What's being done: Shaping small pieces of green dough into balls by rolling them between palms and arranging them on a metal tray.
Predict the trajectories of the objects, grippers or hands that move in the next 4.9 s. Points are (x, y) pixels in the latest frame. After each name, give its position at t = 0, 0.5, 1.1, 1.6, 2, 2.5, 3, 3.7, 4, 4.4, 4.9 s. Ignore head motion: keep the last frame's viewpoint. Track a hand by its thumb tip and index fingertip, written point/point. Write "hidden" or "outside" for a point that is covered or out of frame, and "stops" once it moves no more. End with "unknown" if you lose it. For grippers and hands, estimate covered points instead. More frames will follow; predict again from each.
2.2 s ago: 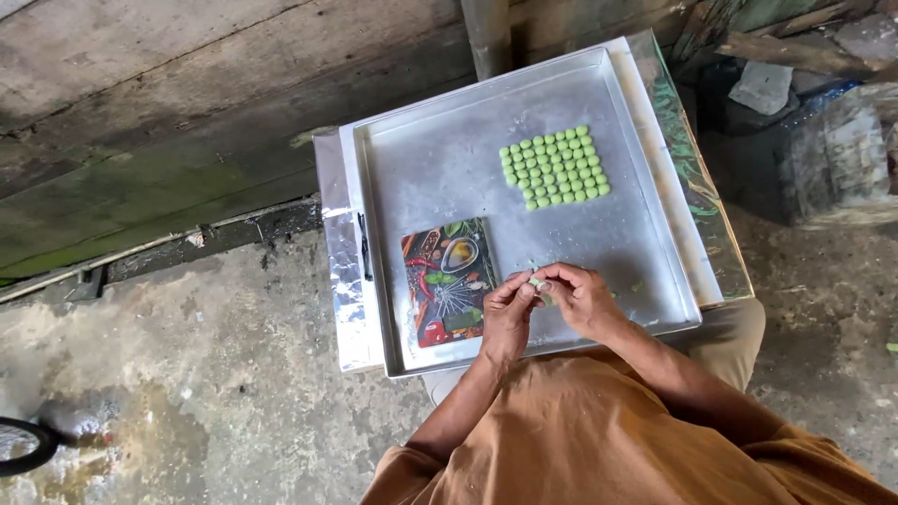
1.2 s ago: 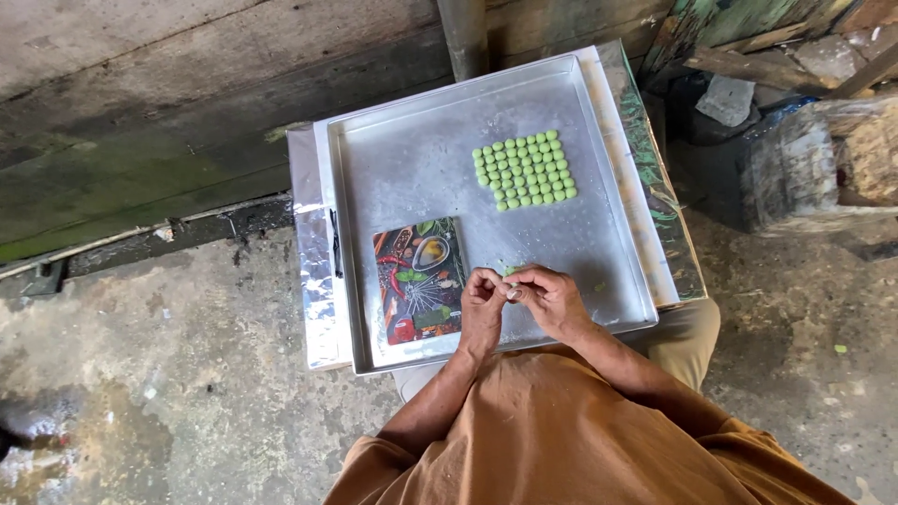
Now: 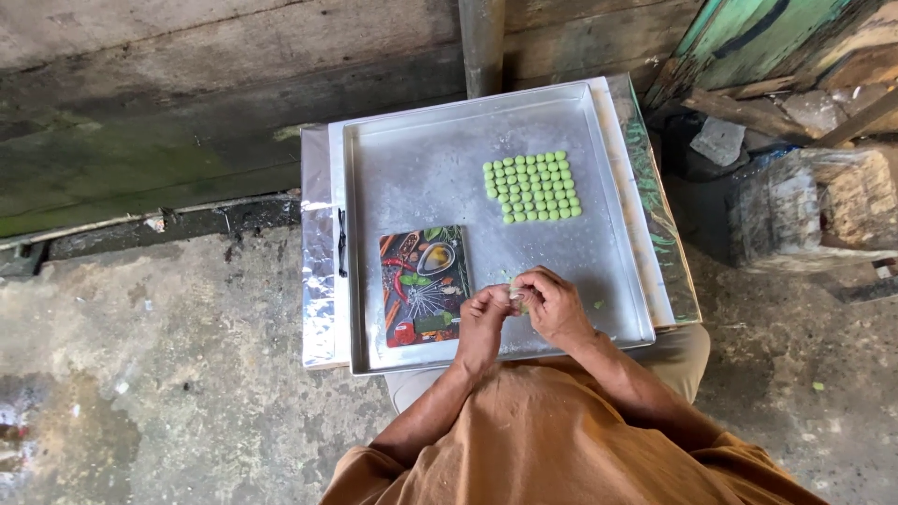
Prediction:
small green dough piece: (515, 295) (521, 290) (524, 291) (517, 294) (503, 297) (516, 287) (521, 288) (521, 292) (517, 296) (507, 275) (521, 261)
left hand: (502, 285)/(514, 292) (514, 282)/(517, 294) (505, 287)/(531, 295) (511, 289)/(512, 295) (494, 284)/(504, 302) (516, 287)/(514, 301) (512, 283)/(518, 299) (514, 290)/(515, 294) (512, 292)/(514, 289) (503, 276)/(501, 266) (514, 263)/(513, 258)
right hand: (515, 287)/(513, 285) (519, 292)/(519, 287) (523, 289)/(525, 282) (518, 291)/(514, 288) (501, 295)/(500, 289) (524, 283)/(515, 279) (520, 295)/(526, 284) (516, 302)/(521, 287) (522, 288)/(521, 284) (511, 274)/(507, 266) (526, 253)/(524, 266)

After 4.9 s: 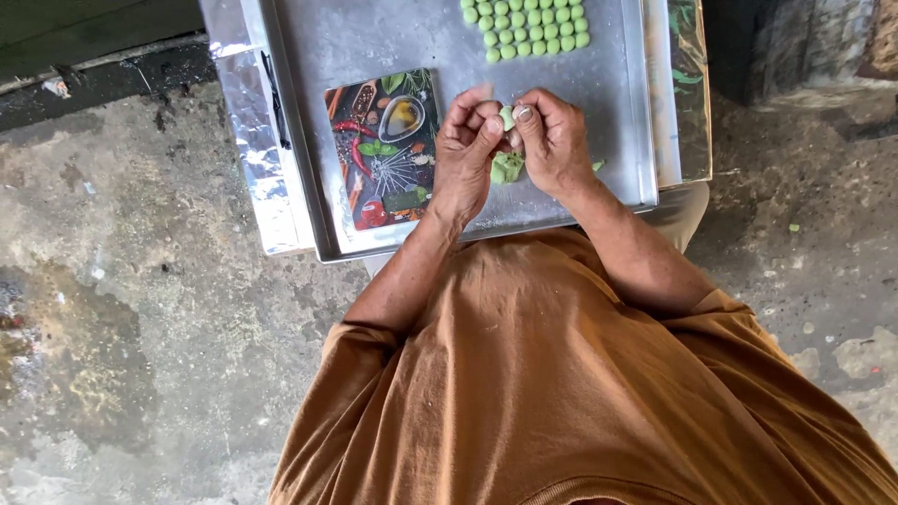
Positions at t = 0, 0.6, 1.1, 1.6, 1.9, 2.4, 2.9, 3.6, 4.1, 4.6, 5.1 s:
small green dough piece: (508, 118) (511, 118) (470, 104) (445, 119) (452, 128) (486, 145) (492, 129) (506, 131) (510, 144) (498, 154) (496, 157)
left hand: (499, 123)/(497, 114) (498, 122)/(507, 104) (469, 104)/(470, 97) (437, 123)/(444, 107) (440, 126)/(447, 120) (471, 135)/(479, 130) (487, 137)/(482, 119) (498, 133)/(499, 122) (509, 159)/(506, 135) (498, 157)/(494, 138) (491, 166)/(507, 166)
right hand: (515, 107)/(512, 124) (519, 115)/(525, 99) (508, 120)/(501, 109) (502, 135)/(498, 130) (508, 148)/(506, 152) (493, 143)/(491, 137) (510, 126)/(500, 119) (505, 138)/(506, 122) (513, 140)/(518, 126) (497, 147)/(494, 168) (501, 158)/(506, 145)

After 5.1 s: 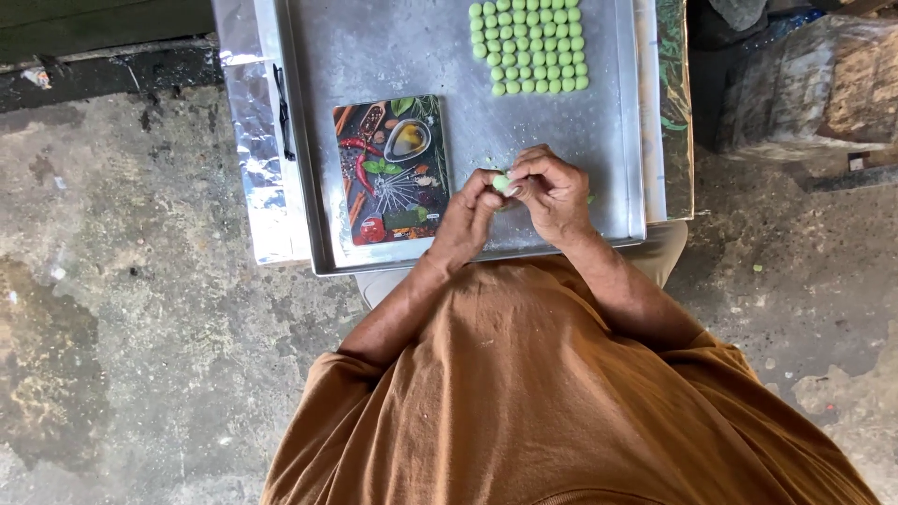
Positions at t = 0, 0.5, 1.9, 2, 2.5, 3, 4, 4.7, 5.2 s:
left hand: (497, 190)/(511, 192) (519, 197)/(524, 203) (502, 182)/(511, 205) (500, 181)/(506, 203) (503, 182)/(500, 178) (518, 191)/(518, 197) (506, 190)/(508, 177) (499, 187)/(513, 183) (514, 181)/(516, 184)
right hand: (506, 183)/(511, 172) (526, 185)/(529, 185) (511, 182)/(508, 174) (513, 182)/(501, 173) (506, 187)/(502, 169) (520, 172)/(510, 184) (511, 183)/(499, 189) (501, 199)/(500, 178) (527, 176)/(518, 169)

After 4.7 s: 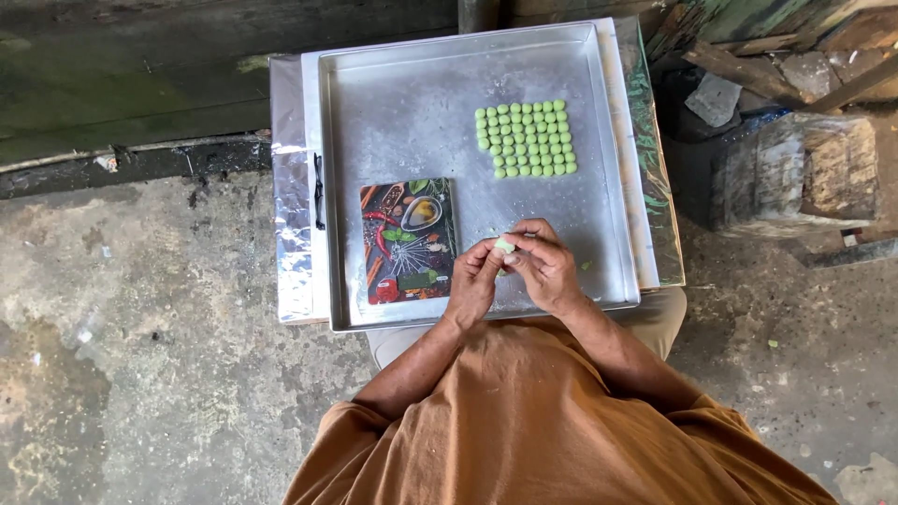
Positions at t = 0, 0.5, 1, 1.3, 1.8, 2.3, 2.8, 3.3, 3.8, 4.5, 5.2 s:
left hand: (503, 247)/(515, 243) (516, 242)/(518, 245) (509, 240)/(515, 239) (501, 239)/(509, 243) (508, 239)/(512, 229) (506, 236)/(506, 234) (494, 237)/(502, 248) (503, 228)/(509, 229) (501, 237)/(511, 249) stops
right hand: (504, 256)/(503, 238) (527, 237)/(519, 231) (519, 246)/(521, 233) (521, 244)/(525, 233) (511, 243)/(515, 228) (506, 239)/(505, 224) (501, 251)/(502, 243) (515, 241)/(516, 227) (513, 245)/(523, 229) (522, 235)/(523, 229) (514, 233)/(510, 230)

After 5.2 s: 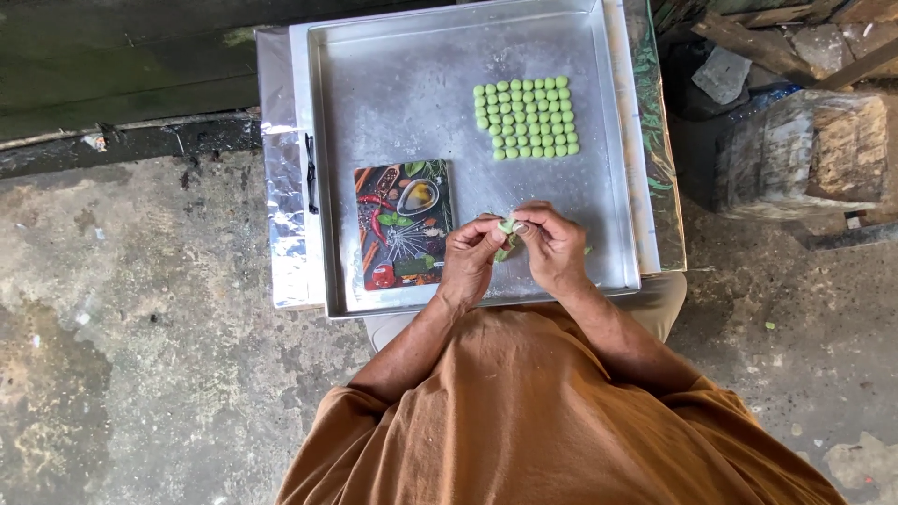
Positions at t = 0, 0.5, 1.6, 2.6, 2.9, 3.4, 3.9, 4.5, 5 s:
left hand: (505, 230)/(507, 220) (510, 233)/(513, 226) (512, 229)/(526, 237) (505, 228)/(509, 229) (506, 230)/(503, 214) (520, 238)/(512, 225) (516, 227)/(513, 213) (510, 228)/(513, 203) (509, 228)/(504, 219)
right hand: (516, 220)/(512, 217) (518, 232)/(522, 209) (530, 238)/(516, 227) (519, 216)/(513, 220) (513, 216)/(511, 213) (520, 227)/(518, 212) (520, 229)/(521, 219) (518, 230)/(517, 206) (506, 224)/(502, 217)

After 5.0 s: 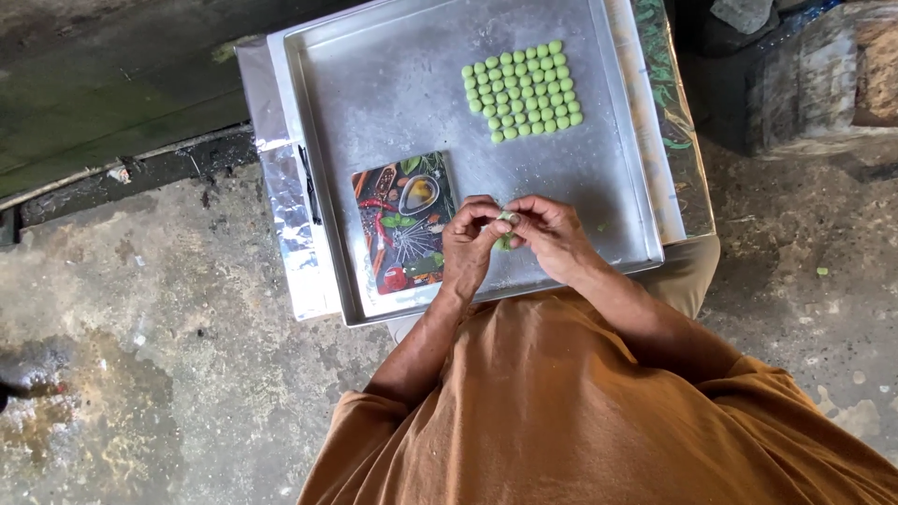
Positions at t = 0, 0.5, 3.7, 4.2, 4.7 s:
small green dough piece: (505, 217) (472, 202) hidden hidden hidden
left hand: (510, 221)/(504, 212) (466, 203)/(467, 193) (431, 230)/(456, 154) (476, 196)/(474, 148) (410, 239)/(449, 175)
right hand: (507, 216)/(502, 209) (503, 266)/(499, 257) (496, 233)/(515, 126) (459, 289)/(451, 202) (457, 300)/(438, 224)

